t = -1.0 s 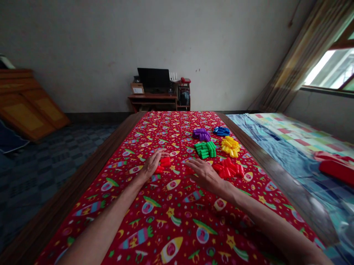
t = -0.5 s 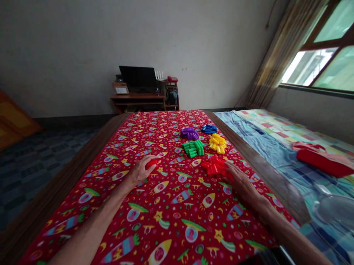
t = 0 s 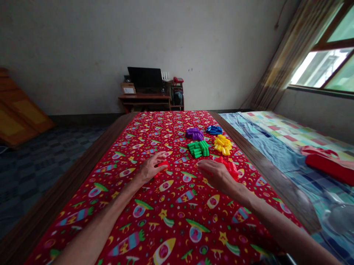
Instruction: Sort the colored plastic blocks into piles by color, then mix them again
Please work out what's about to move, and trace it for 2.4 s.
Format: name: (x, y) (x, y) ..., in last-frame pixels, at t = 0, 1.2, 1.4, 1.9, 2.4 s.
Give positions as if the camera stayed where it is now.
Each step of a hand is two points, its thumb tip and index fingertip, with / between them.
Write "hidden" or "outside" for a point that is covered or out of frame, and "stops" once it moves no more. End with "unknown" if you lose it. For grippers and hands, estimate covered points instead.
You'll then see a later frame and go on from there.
red plastic block: (157, 175) (157, 175) (148, 175) (211, 167) (211, 167)
left hand: (166, 165)/(165, 154) (155, 155)/(158, 153) (146, 151)/(150, 150) stops
right hand: (200, 172)/(195, 171) (190, 176)/(184, 173) (150, 185)/(148, 180) (210, 160)/(204, 157) (240, 131)/(236, 133)

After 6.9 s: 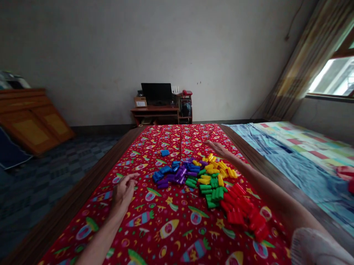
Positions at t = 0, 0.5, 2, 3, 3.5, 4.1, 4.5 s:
pile of colored plastic blocks: (206, 182) (196, 191) (158, 176) (153, 187) (141, 193) (148, 191) (152, 198)
left hand: (132, 180)/(136, 176) (252, 258)/(258, 245) (164, 200)/(169, 186) (134, 160)/(139, 159) (124, 163)/(132, 159) (143, 150)/(151, 149) (183, 166)/(190, 167)
right hand: (205, 143)/(199, 147) (196, 159)/(185, 162) (164, 154)/(161, 159) (179, 211)/(173, 178) (150, 174)/(148, 158) (191, 159)/(190, 163) (201, 153)/(199, 158)

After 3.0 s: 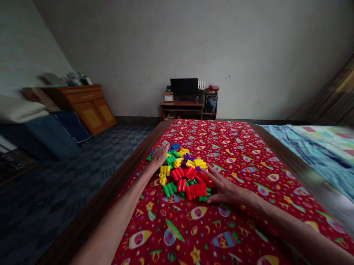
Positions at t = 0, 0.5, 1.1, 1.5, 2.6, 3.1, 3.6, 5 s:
pile of colored plastic blocks: (181, 173) (172, 176) (176, 176) (180, 182) (210, 182) (213, 183) (219, 182) (214, 167)
left hand: (169, 147)/(171, 147) (162, 148)/(167, 145) (176, 139)/(181, 140) (213, 158)/(218, 161) (188, 146)/(189, 143) (219, 149)/(221, 151) (206, 236)/(218, 210) (222, 147)/(219, 147)
right hand: (207, 199)/(201, 168) (182, 160)/(181, 147) (220, 153)/(218, 157) (232, 149)/(228, 154) (240, 147)/(225, 151) (244, 145)/(227, 148) (244, 145)/(226, 149) (232, 148)/(219, 148)

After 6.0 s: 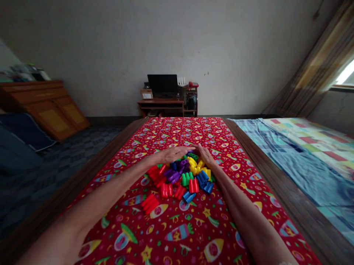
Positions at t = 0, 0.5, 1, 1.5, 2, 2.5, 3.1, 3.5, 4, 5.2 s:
yellow plastic block: hidden hidden (197, 164) (198, 157) (226, 146) stops
yellow plastic block: hidden hidden hidden hidden (199, 167) (199, 167) (216, 146) (233, 144) stops
yellow plastic block: hidden hidden hidden hidden hidden hidden (200, 165) (200, 165) (202, 161) (218, 143)
left hand: (187, 155)/(192, 154) (174, 202)/(173, 174) (154, 151)/(160, 149) (151, 153)/(158, 152) (153, 153)/(160, 154) stops
right hand: (198, 143)/(189, 148) (187, 145)/(179, 153) unknown

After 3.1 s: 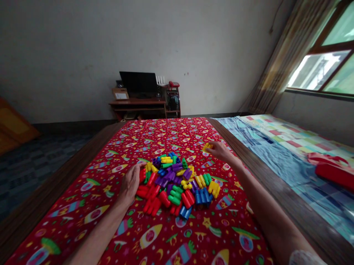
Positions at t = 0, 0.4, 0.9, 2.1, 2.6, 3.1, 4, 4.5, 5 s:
yellow plastic block: (206, 148) (223, 143) (222, 145) (222, 145) (222, 145) (222, 145) (222, 145) hidden hidden
yellow plastic block: (191, 169) (191, 169) (193, 165) (208, 145) (214, 147) stops
yellow plastic block: hidden hidden hidden (187, 180) (187, 180) (196, 155) (218, 154) stops
yellow plastic block: (186, 185) (186, 185) (186, 185) (186, 185) (186, 185) (186, 185) (210, 157) (221, 144) (221, 146)
right hand: (207, 151)/(207, 151) (220, 145)/(220, 142) (197, 168)/(193, 164) (210, 145)/(210, 147) (192, 173)/(188, 176) (197, 158)/(194, 157) unknown

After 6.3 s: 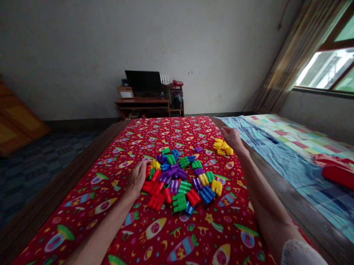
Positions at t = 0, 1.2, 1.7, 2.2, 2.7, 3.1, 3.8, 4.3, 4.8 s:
pile of colored plastic blocks: (178, 182) (178, 182) (178, 182) (178, 182) (178, 182) (172, 187) (171, 192) stops
yellow plastic block: (217, 187) (227, 146) (228, 150) stops
yellow plastic block: (204, 180) (204, 180) (202, 178) (218, 148) (223, 155) stops
purple plastic block: hidden hidden hidden hidden hidden hidden (172, 157) (181, 146) (192, 148)
left hand: (145, 162)/(152, 162) (145, 163)/(152, 162) (145, 162)/(152, 162) (145, 163)/(152, 162) (145, 162)/(152, 162) (140, 161)/(145, 155) (151, 165)/(153, 161) (149, 163)/(150, 161) (154, 166)/(154, 164)
right hand: (219, 131)/(217, 135) (229, 147)/(225, 142) (201, 180)/(198, 176) (219, 151)/(214, 149) (202, 155)/(199, 150) (171, 154)/(166, 156) (170, 160)/(166, 158) (175, 147)/(174, 143) (163, 158)/(161, 155)

